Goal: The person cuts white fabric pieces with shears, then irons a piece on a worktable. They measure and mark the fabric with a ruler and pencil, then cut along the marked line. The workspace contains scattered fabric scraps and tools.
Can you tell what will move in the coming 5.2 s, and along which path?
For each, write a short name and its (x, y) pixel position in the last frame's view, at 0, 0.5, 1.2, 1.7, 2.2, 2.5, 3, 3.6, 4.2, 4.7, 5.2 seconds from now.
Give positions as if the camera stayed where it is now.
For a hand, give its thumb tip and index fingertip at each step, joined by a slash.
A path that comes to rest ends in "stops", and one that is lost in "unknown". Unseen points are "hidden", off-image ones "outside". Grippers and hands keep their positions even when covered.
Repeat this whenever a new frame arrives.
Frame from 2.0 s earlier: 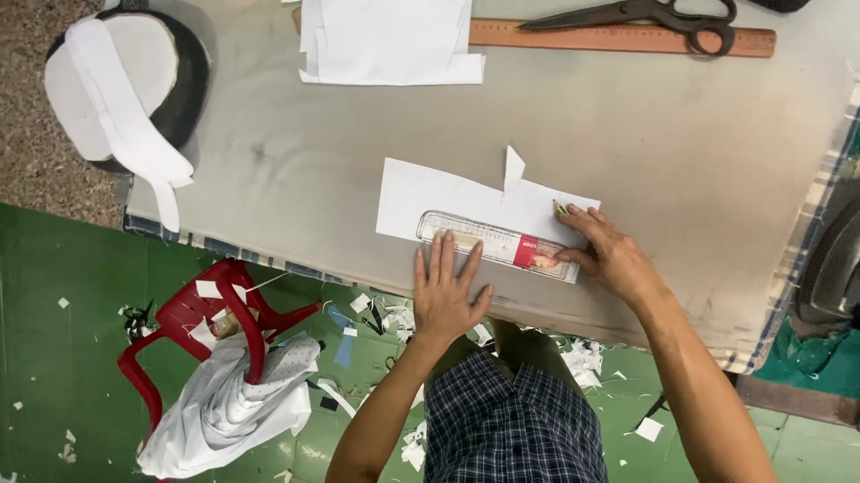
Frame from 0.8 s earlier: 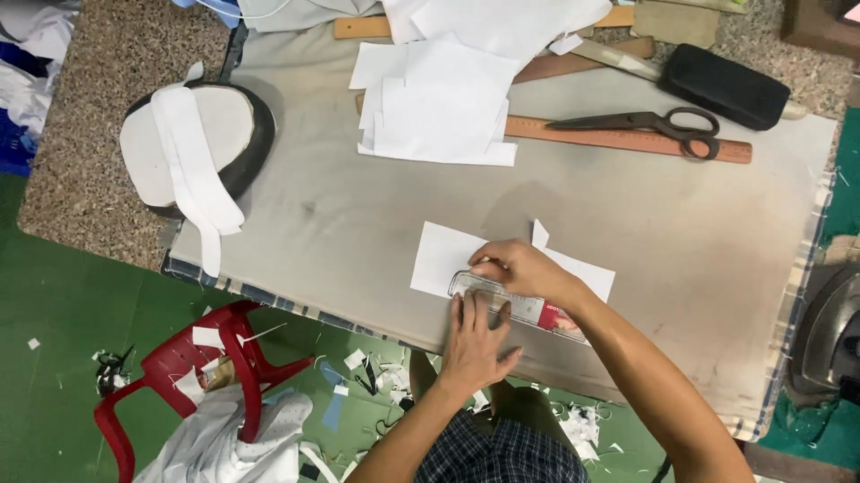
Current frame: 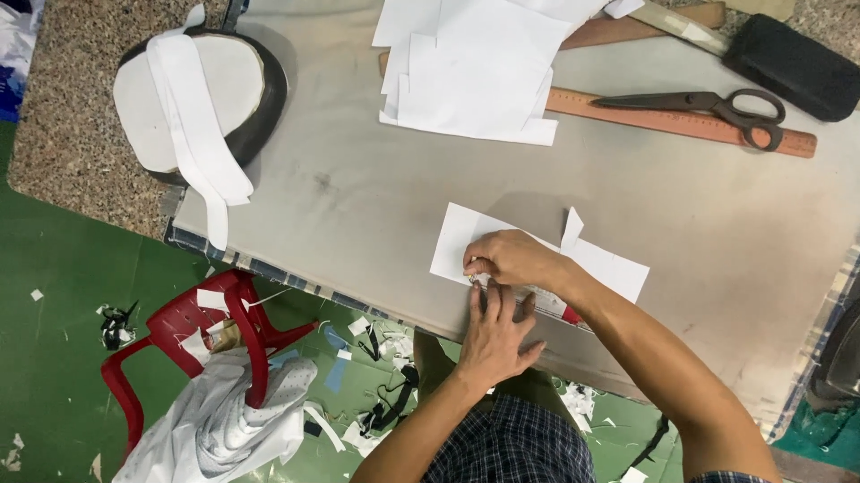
clear plastic template ruler with red label: (542, 299) (546, 297) (555, 297) (563, 305) (558, 304) (559, 303) (566, 306) (559, 301) (561, 302) (553, 313) (553, 313)
short yellow pencil: (472, 275) (544, 310) (650, 362) (488, 319) (477, 298) (476, 294) (613, 375) (609, 418) (670, 384) (631, 355) (608, 358)
left hand: (540, 343)/(531, 301) (539, 341)/(533, 301) (499, 296)/(518, 293) (490, 269)/(519, 288) (492, 267)/(533, 292) (496, 266)/(532, 293) (489, 265)/(531, 294) (494, 271)/(525, 287) (524, 312)/(533, 304) (484, 310)/(481, 268) (459, 316)/(449, 272)
right hand: (462, 275)/(469, 271) (489, 263)/(498, 260) (640, 362)/(635, 354) (484, 320)/(486, 313) (474, 297)/(477, 293) (471, 292)/(474, 288) (604, 377)/(607, 373) (605, 420)/(612, 412) (650, 399)/(652, 385) (603, 377)/(624, 351) (576, 383)/(598, 355)

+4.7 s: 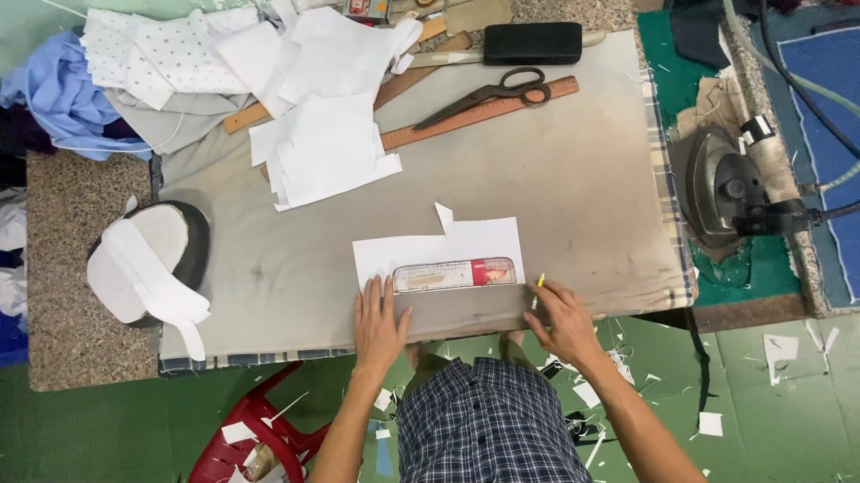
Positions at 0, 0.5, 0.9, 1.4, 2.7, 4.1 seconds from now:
clear plastic template ruler with red label: (454, 275) (454, 275) (454, 275) (446, 287) (440, 262) (447, 261)
short yellow pencil: (537, 288) (524, 300) (531, 291) (520, 291) (508, 240) (510, 240)
left hand: (410, 308)/(391, 278) (399, 324)/(376, 294) (420, 330)/(421, 316) (479, 329)/(464, 294) (472, 303)/(459, 268) (485, 302)/(460, 262)
right hand: (527, 316)/(531, 288) (513, 332)/(516, 301) (520, 323)/(522, 297) (508, 321)/(510, 294) (495, 295)/(497, 244) (495, 296)/(499, 245)

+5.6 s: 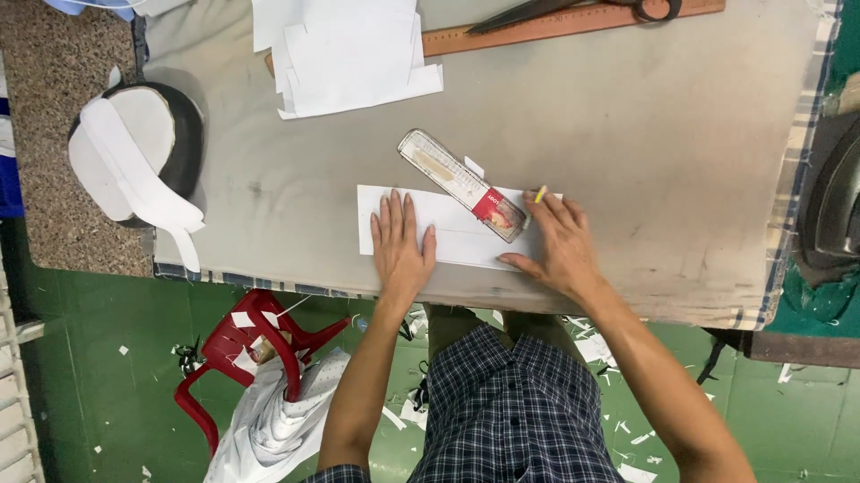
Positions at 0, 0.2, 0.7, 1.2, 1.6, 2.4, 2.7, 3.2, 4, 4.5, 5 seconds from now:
clear plastic template ruler with red label: (462, 185) (462, 166) (533, 106) (537, 106) stops
short yellow pencil: (539, 197) (524, 167) (607, 125) (607, 129) (561, 68) (555, 42) (542, 154) (527, 226) (585, 205) (548, 220) (542, 228)
long orange wooden ruler: (494, 34) (494, 34) (494, 34) (494, 34) (494, 34) (488, 50) (472, 162) (472, 293) (474, 255) (472, 252) (469, 248)
white fabric strip with small tab: (449, 229) (449, 229) (449, 222) (446, 217) (446, 217) (445, 216) (468, 231) (465, 232) (471, 222) stops
left hand: (431, 228)/(409, 197) (432, 228)/(409, 196) (403, 212)/(397, 185) (400, 227)/(386, 189) (393, 223)/(378, 185) (477, 252)/(450, 217) (493, 269)/(467, 241) (495, 266)/(439, 247) (511, 260)/(444, 231) stops
right hand: (500, 258)/(523, 200) (501, 210)/(512, 169) (569, 151)/(597, 121) (570, 153)/(599, 122) (545, 95)/(553, 61) (560, 67)/(554, 60) (552, 171)/(537, 166) (531, 254)/(522, 236) (575, 216)/(571, 210) (545, 217)/(544, 222) (538, 227)/(539, 231)

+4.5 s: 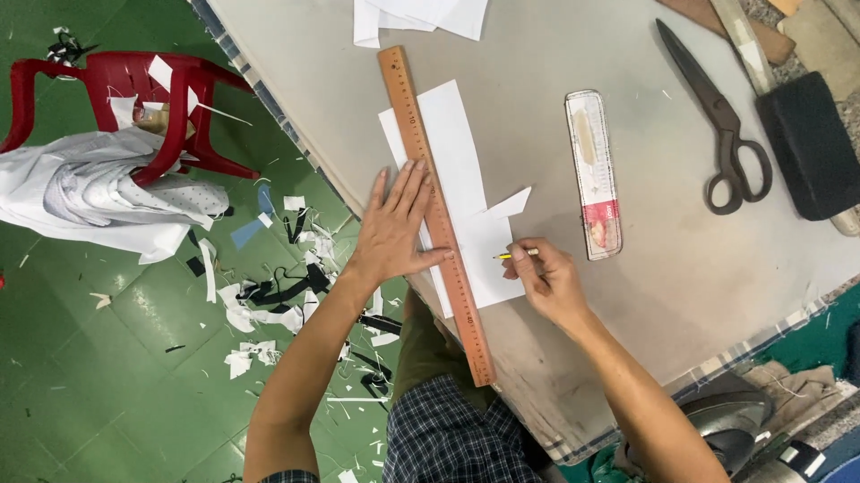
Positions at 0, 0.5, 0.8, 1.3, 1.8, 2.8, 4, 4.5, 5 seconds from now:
short yellow pencil: (513, 255) (501, 256) (501, 257) (500, 257) (490, 279) (485, 282) (483, 301) (582, 306) (559, 296)
long orange wooden ruler: (435, 219) (437, 212) (437, 212) (436, 211) (435, 207) (433, 208) (428, 205) (476, 219) (496, 188)
left hand: (458, 256)/(434, 177) (459, 260)/(435, 177) (459, 259)/(435, 176) (459, 258)/(435, 177) (460, 258)/(435, 176) (458, 258)/(433, 176) (454, 258)/(432, 181) (492, 251)/(465, 169) (461, 218)/(485, 158)
right hand: (514, 251)/(509, 253) (500, 253)/(495, 257) (499, 253)/(494, 259) (499, 253)/(494, 260) (488, 278)/(488, 279) (481, 285)/(482, 285) (481, 302)/(483, 302) (554, 318)/(557, 303) (502, 298)/(544, 286)

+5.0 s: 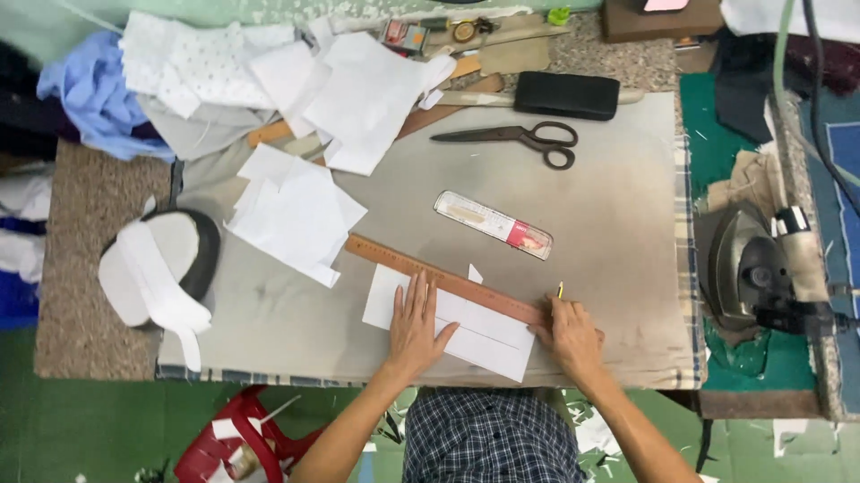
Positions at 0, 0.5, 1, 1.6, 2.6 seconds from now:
short yellow pencil: (560, 293) (549, 254) (528, 238) stops
long orange wooden ruler: (457, 286) (466, 268) stops
black tailor's shears: (517, 134) (517, 134) (511, 132) (576, 183) (585, 381)
left hand: (459, 321)/(434, 280) (445, 321)/(416, 285) (494, 351)/(452, 344) (475, 361)/(435, 359) (486, 348)/(451, 338)
right hand: (538, 328)/(548, 295) (527, 288)/(538, 255) (568, 164)/(548, 127) (610, 228)/(602, 202) (629, 406)/(623, 405)

